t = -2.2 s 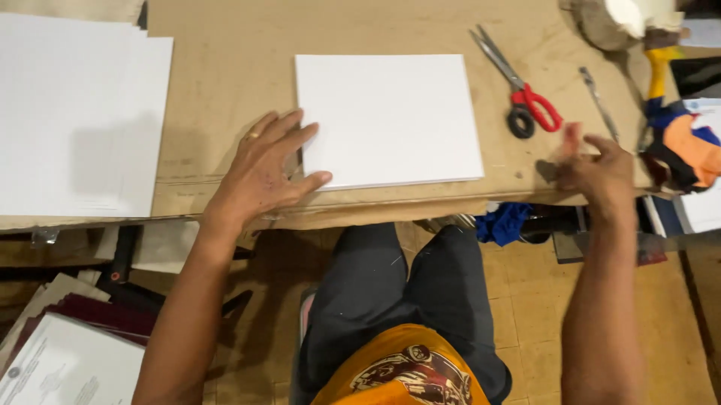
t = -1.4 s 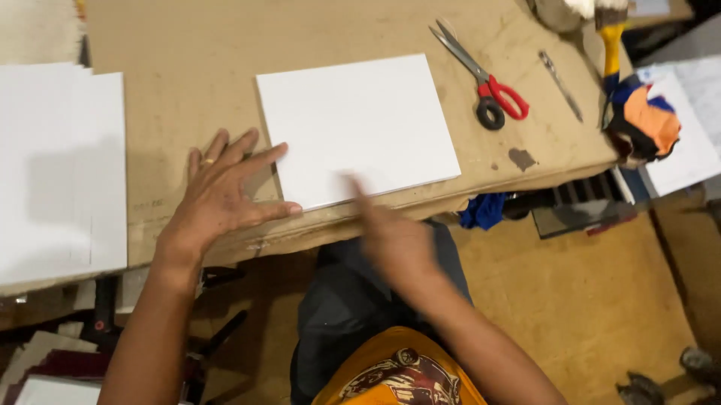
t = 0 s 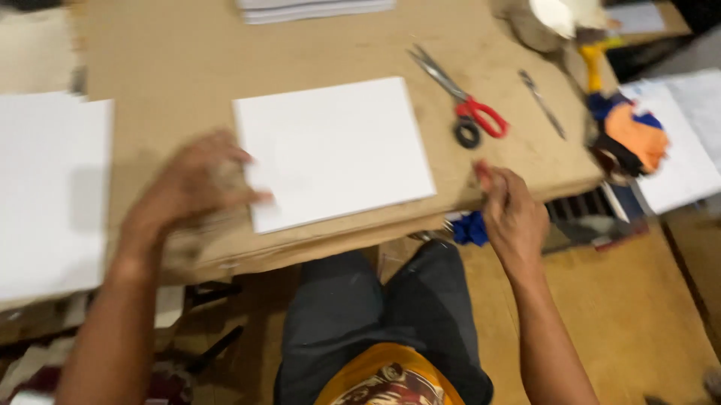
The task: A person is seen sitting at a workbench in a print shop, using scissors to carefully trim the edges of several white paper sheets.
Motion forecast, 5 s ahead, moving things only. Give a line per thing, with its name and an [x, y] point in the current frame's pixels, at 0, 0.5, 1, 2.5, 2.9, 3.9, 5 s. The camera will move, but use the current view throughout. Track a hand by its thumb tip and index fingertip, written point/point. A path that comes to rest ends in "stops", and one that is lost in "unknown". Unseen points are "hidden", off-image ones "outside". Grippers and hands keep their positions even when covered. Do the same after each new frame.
white paper stack marked 2: [333, 154] [341, 148] [347, 175] [366, 213] [388, 213] [399, 216] [396, 218]
red and black scissors: [464, 101] [464, 101] [515, 104] [488, 323] [476, 327] [465, 323] [458, 329]
flat reddish folding stick: [482, 173] [515, 87] stops
left hand: [266, 201]/[255, 159] [349, 69]/[346, 69] [383, 172]/[379, 122] [368, 260]/[352, 259] [455, 266]/[438, 253] [468, 273]/[449, 259] [464, 272]/[451, 263]
right hand: [497, 181]/[495, 171] [511, 115]/[512, 107] [539, 135]/[526, 109] [478, 354]/[478, 346] [483, 360]/[468, 360] [470, 353]/[463, 362] [451, 354]/[465, 368]

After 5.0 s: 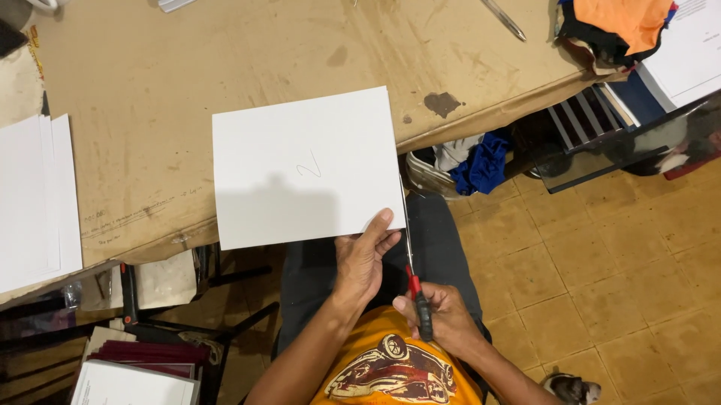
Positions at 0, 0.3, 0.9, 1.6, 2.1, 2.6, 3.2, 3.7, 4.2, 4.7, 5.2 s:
white paper stack marked 2: [308, 169] [307, 167] [321, 201] [321, 202] [324, 216] [324, 218] [324, 218] [323, 219] [325, 222] stops
red and black scissors: [412, 277] [413, 275] [420, 276] [420, 276] [423, 275] [422, 274] [428, 289] [428, 272] [425, 272] stops
left hand: [389, 214]/[380, 207] [371, 219]/[371, 220] [358, 248]/[358, 249] [357, 250]/[336, 229] [359, 264]/[354, 257] [357, 264]/[339, 249] [360, 265]/[352, 258] [360, 268]/[356, 262] [360, 269]/[345, 257] [359, 272]/[341, 254] [358, 274]/[334, 254]
right hand: [395, 301]/[414, 315] [396, 300]/[416, 311] [403, 297]/[414, 308] [400, 302]/[419, 314] [399, 293]/[400, 291] [400, 296]/[402, 300] [414, 315]/[424, 326] [409, 298]/[409, 303] [406, 298]/[405, 291] [401, 293]/[406, 298] [403, 289]/[414, 302]

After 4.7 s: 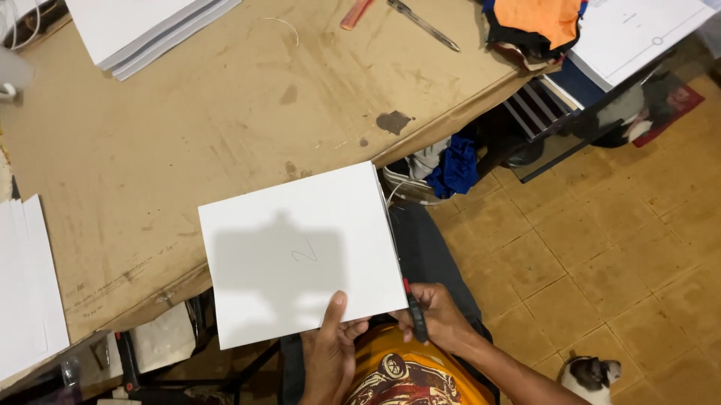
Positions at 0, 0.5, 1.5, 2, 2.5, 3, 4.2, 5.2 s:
white paper stack marked 2: [301, 255] [302, 258] [304, 260] [304, 260] [305, 260] [294, 241] [255, 208] [257, 197]
red and black scissors: [406, 281] [405, 280] [401, 271] [401, 270] [402, 269] [420, 260] [410, 277] [383, 285]
left hand: [340, 297]/[323, 282] [340, 298]/[316, 283] [342, 303]/[334, 292] [344, 303]/[333, 293] [344, 303]/[339, 295] [311, 290]/[304, 271] [284, 273]/[308, 259] [330, 241]/[332, 249]
right hand: [389, 310]/[395, 313] [390, 305]/[403, 316] [388, 299]/[393, 304] [389, 299]/[395, 303] [389, 297]/[395, 301] [402, 277]/[401, 282] [395, 297]/[408, 302] [384, 316]/[392, 324]

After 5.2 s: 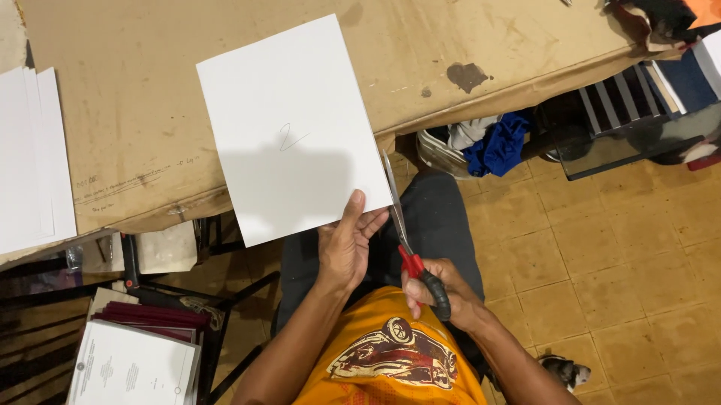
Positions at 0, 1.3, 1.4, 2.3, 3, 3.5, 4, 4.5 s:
white paper stack marked 2: [294, 130] [297, 140] [303, 150] [314, 178] [322, 204] [320, 207] [324, 226] [326, 228]
red and black scissors: [408, 255] [410, 267] [407, 261] [413, 269] [414, 263] stops
left hand: [362, 197]/[362, 205] [329, 203]/[318, 192] [331, 213]/[319, 200] [344, 243]/[323, 227] [343, 272]/[329, 251] [343, 274]/[320, 250] [345, 293]/[323, 275] [342, 297]/[310, 276]
right hand: [404, 287]/[408, 296] [397, 293]/[409, 301] [395, 291]/[404, 298] [394, 292]/[418, 304] [394, 295]/[397, 290] [396, 286]/[397, 296] [388, 282]/[387, 278] [386, 283]/[382, 274]

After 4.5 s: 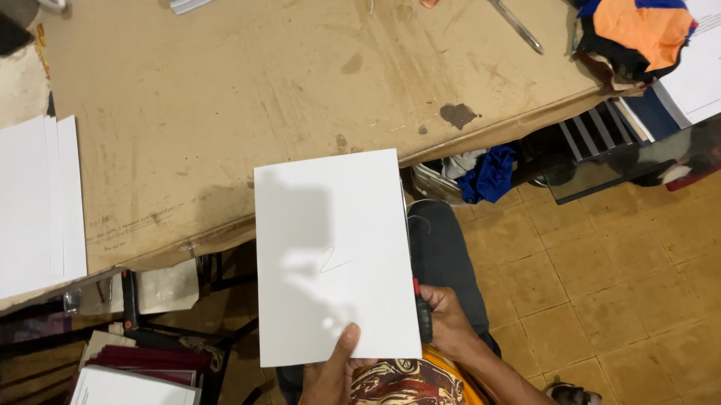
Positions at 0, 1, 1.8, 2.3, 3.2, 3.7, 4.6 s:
white paper stack marked 2: [335, 258] [335, 255] [335, 257] [335, 261] [334, 271] [334, 276] [284, 166]
red and black scissors: [417, 286] [421, 291] [423, 296] [422, 296] [413, 274] [413, 271] [443, 261]
left hand: [354, 325]/[319, 306] [359, 323]/[326, 300] [361, 325]/[346, 314] [360, 324]/[338, 310] [360, 337]/[348, 331] [351, 347]/[341, 344] [214, 257]/[230, 244]
right hand: [395, 309]/[391, 301] [407, 318]/[400, 312] [410, 323]/[410, 326] [398, 314]/[398, 309] [393, 290]/[394, 289] [394, 290]/[398, 295] [424, 277]/[435, 291]

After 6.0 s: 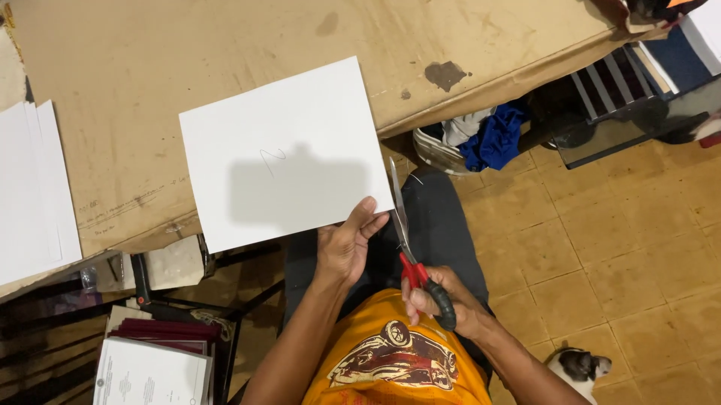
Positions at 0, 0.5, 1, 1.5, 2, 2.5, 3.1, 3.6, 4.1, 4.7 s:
white paper stack marked 2: [285, 156] [285, 157] [288, 162] [287, 163] [300, 192] [298, 192] [306, 216] [308, 228] [310, 233] [223, 234]
red and black scissors: [409, 261] [406, 263] [411, 267] [419, 269] [414, 268] [415, 271] [416, 265] [416, 261] [418, 250] [424, 237]
left hand: [372, 205]/[359, 196] [372, 204]/[357, 186] [370, 209]/[363, 199] [325, 207]/[304, 191] [337, 238]/[309, 219] [335, 239]/[317, 224] [339, 263]/[316, 243] [341, 276]/[325, 254] [342, 281]/[332, 262] [207, 285]/[190, 271]
right hand: [410, 297]/[405, 300] [397, 294]/[403, 299] [394, 291]/[416, 305] [412, 301]/[421, 310] [395, 290]/[418, 303] [405, 300]/[414, 307] [395, 287]/[403, 294] [397, 291]/[400, 286] [402, 275]/[402, 277] [405, 258]/[419, 270]

